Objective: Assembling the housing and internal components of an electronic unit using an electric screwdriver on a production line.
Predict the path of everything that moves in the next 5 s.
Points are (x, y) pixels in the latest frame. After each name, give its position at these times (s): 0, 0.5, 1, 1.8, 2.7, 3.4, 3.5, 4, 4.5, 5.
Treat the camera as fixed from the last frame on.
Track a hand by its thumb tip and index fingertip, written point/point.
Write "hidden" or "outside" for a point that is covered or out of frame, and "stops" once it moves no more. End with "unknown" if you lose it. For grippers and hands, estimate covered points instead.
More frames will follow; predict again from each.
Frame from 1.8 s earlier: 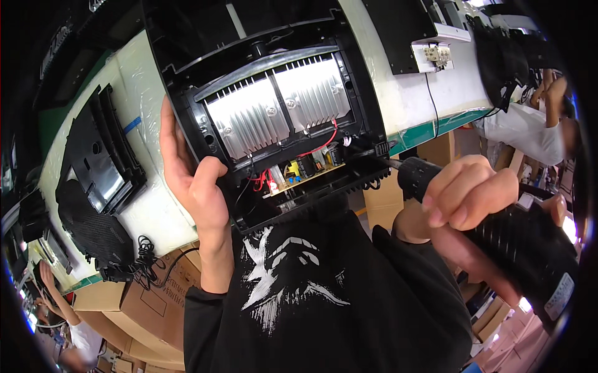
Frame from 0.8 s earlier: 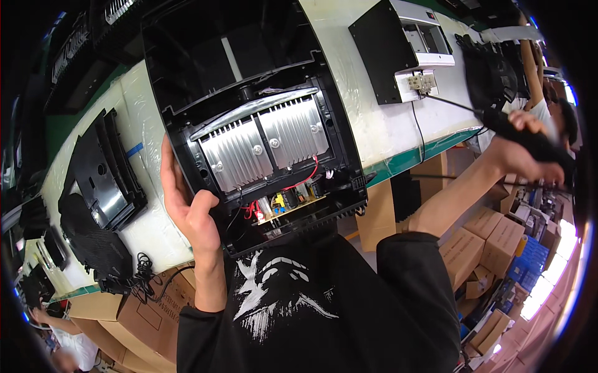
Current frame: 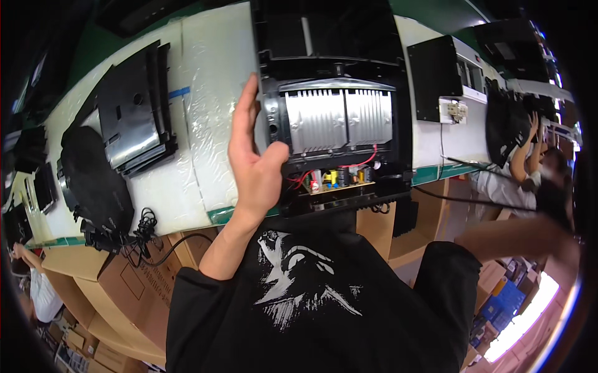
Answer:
black housing with heat sinks: (332, 107) (342, 106) (333, 104) (307, 96) (329, 98) (345, 122) (347, 125) (349, 119) (333, 127) (325, 127)
black electric screwdriver: (513, 228) (461, 310) (386, 292) (347, 300) (521, 262) (529, 191) (529, 189) (531, 92) hidden hidden
left hand: (277, 145)/(258, 81) (287, 142)/(268, 76) (287, 142)/(266, 80) (295, 140)/(270, 81) (254, 112)/(272, 46) (352, 26)/(381, 48) (363, 33)/(388, 56) (396, 152)/(426, 138) (292, 204)/(271, 130) (280, 206)/(242, 130)

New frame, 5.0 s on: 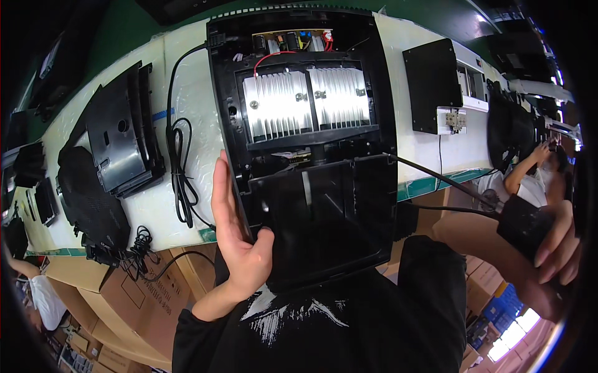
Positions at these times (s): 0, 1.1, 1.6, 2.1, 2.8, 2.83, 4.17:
black housing with heat sinks: (306, 149) (301, 147) (304, 147) (309, 142) (307, 141) (308, 141) (337, 160)
black electric screwdriver: hidden (485, 217) (481, 201) (497, 190) (535, 211) (535, 209) (555, 273)
left hand: (262, 233)/(219, 161) (253, 229)/(211, 174) (256, 234)/(207, 175) (258, 225)/(220, 156) (253, 219)/(221, 148) (252, 219)/(220, 148) (275, 222)/(267, 149)

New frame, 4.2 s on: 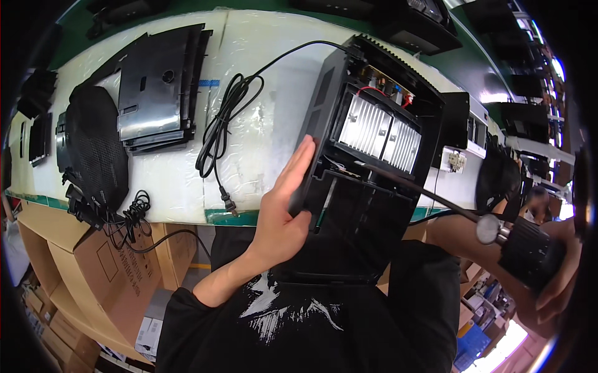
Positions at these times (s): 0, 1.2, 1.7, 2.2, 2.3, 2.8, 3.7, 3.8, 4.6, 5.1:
black housing with heat sinks: (366, 168) (361, 156) (342, 150) (344, 150) (351, 159) (374, 141) (374, 131) (376, 131) (366, 141) (363, 139)
black electric screwdriver: (537, 256) (432, 204) (413, 221) (418, 219) (486, 240) (517, 261) (529, 146) (525, 167) (476, 300) (478, 271)
left hand: (297, 212)/(311, 142) (299, 215)/(314, 145) (307, 213)/(315, 144) (306, 212)/(323, 150) (306, 216)/(329, 170) (309, 182)/(327, 138) (308, 160)/(327, 112) (311, 161)/(330, 114) (299, 158)/(322, 112) (300, 159)/(321, 111)

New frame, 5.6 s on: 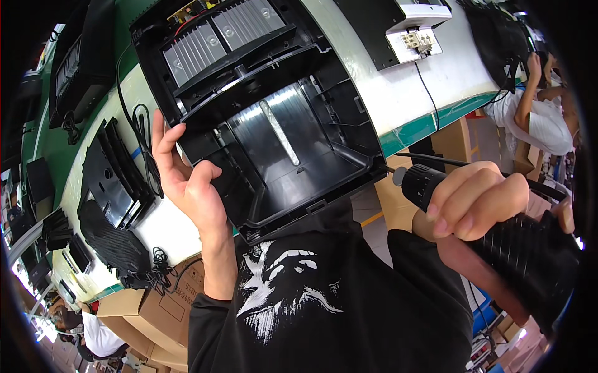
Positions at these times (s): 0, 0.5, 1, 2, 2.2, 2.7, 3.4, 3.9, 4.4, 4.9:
black housing with heat sinks: (260, 107) (259, 109) (256, 106) (258, 98) (260, 98) (266, 94) (269, 97) (266, 96) (264, 99) (265, 94)
black electric screwdriver: (486, 224) (472, 213) (475, 206) (541, 98) (512, 16) hidden (502, 342) (322, 350) (257, 332) (258, 329)
left hand: (208, 169)/(183, 124) (213, 168)/(186, 122) (216, 168)/(189, 122) (216, 170)/(192, 130) (222, 165)/(199, 130) (230, 155)/(217, 127) (234, 152)/(220, 120) (231, 153)/(216, 122) (231, 152)/(219, 128) (237, 152)/(225, 128)
right hand: (488, 255)/(467, 234) (497, 340)/(568, 192) (495, 325)/(562, 174) unknown

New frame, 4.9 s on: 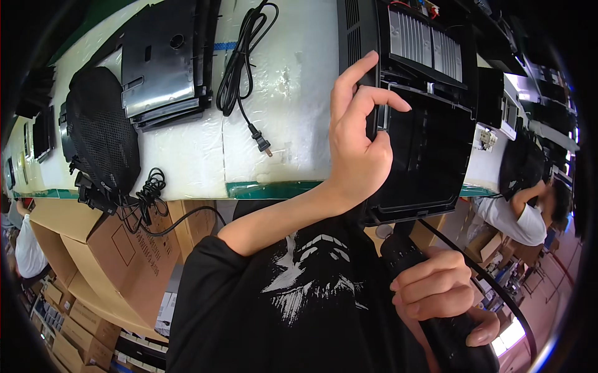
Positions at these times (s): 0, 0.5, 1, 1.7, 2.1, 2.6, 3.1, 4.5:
black housing with heat sinks: (411, 107) (412, 103) (406, 106) (410, 98) (404, 97) (392, 76) outside hidden
black electric screwdriver: (432, 298) (507, 283) (523, 192) (473, 156) (480, 157) stops
left hand: (372, 133)/(398, 114) (371, 134)/(394, 114) (344, 125)/(367, 103) (298, 86)/(301, 47) (322, 59)/(310, 43) (324, 120)/(329, 103) (295, 47)/(314, 33) outside
right hand: (447, 328)/(418, 312) (523, 331)/(553, 277) (529, 181)/(527, 176) (475, 163)/(477, 165) (435, 210)/(427, 171) (424, 242)/(467, 184) unknown

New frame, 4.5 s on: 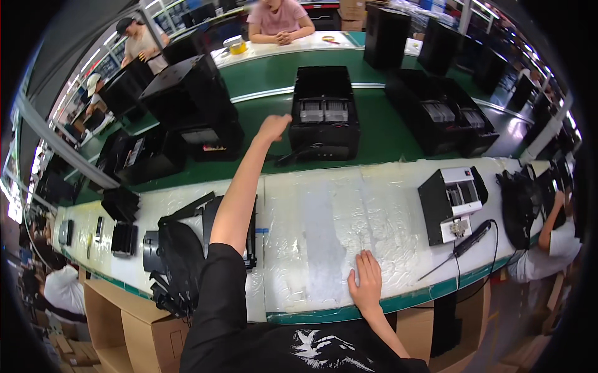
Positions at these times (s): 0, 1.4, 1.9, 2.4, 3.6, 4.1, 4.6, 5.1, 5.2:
black housing with heat sinks: (324, 112) (345, 145) (346, 183) (341, 219) (337, 243) stops
left hand: (287, 117)/(284, 127) (308, 150)/(295, 150) (301, 201)/(289, 174) (297, 266)/(299, 242) (376, 296)/(379, 284) (379, 297)/(382, 286) (377, 291)/(378, 284) (378, 294)/(381, 278) (380, 295)/(384, 279)
right hand: (356, 272)/(361, 257) (354, 268)/(361, 254) (289, 299)/(287, 299) (447, 312)/(458, 277) (456, 329)/(475, 282) (482, 284)/(509, 263) (461, 279)/(458, 280) (390, 296)/(398, 295) (388, 298)/(394, 300)

